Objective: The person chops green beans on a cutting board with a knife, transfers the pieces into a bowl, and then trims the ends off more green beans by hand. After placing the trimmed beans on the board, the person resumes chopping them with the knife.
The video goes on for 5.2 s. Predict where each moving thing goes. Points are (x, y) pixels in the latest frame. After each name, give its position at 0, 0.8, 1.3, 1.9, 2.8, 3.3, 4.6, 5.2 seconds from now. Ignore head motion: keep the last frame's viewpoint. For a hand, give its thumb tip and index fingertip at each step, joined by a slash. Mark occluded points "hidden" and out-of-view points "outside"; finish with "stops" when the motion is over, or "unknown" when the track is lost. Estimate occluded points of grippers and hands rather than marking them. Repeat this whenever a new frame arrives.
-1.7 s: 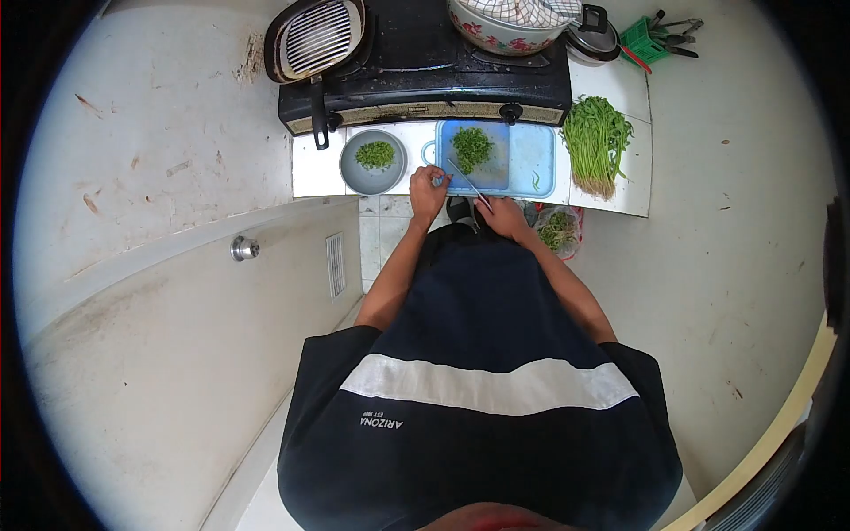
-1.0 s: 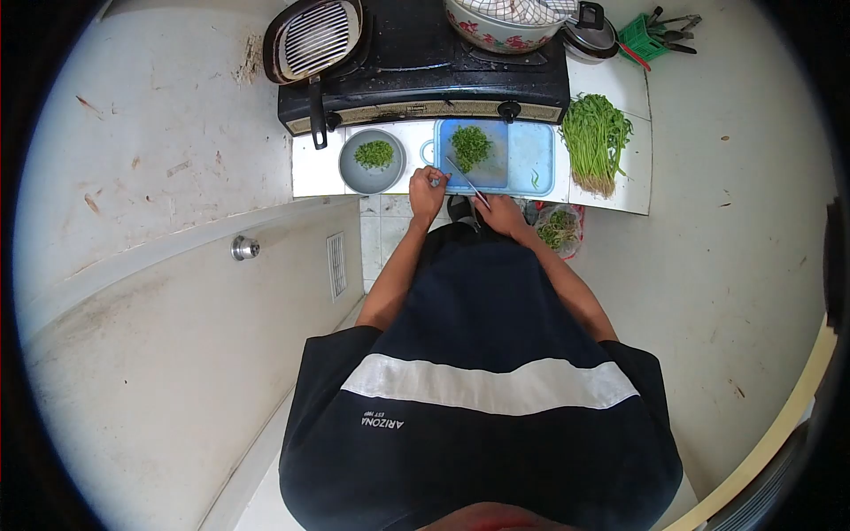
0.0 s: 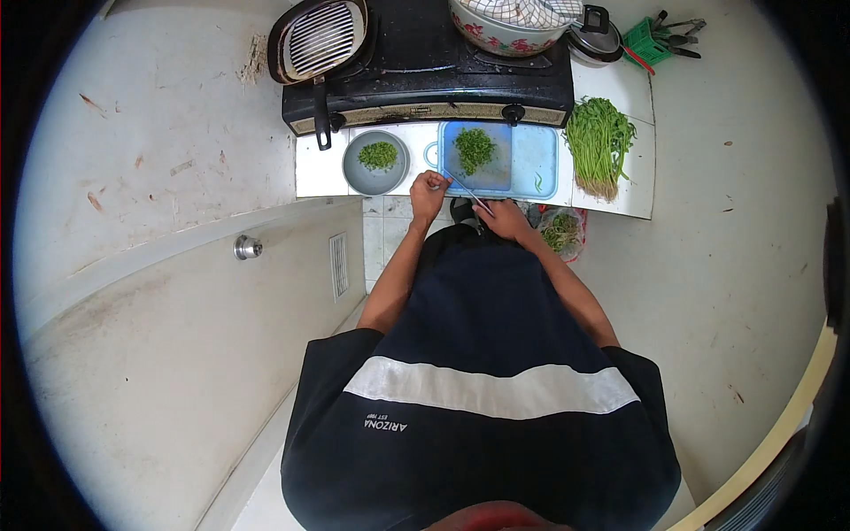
kitchen knife with dark red handle: (474, 196) (477, 193) (484, 191) (490, 173) (550, 193) (575, 219) (609, 208) (584, 141)
thin green bean strands: (538, 182) (538, 182) (538, 182) (538, 182) (538, 182) hidden (560, 181) (547, 155)
left hand: (451, 179)/(441, 182) (447, 176)/(440, 179) (452, 171)/(442, 176) (449, 172)/(446, 161) (490, 173)/(491, 155) (533, 190)/(544, 185) (570, 171)/(571, 172) (555, 164)/(555, 158)
right hand: (476, 208)/(485, 208) (479, 206)/(490, 207) (486, 202)/(494, 203) (494, 186)/(506, 189) (545, 201)/(552, 209) (564, 229)/(555, 239) (591, 214)/(581, 219) (565, 156)/(563, 156)

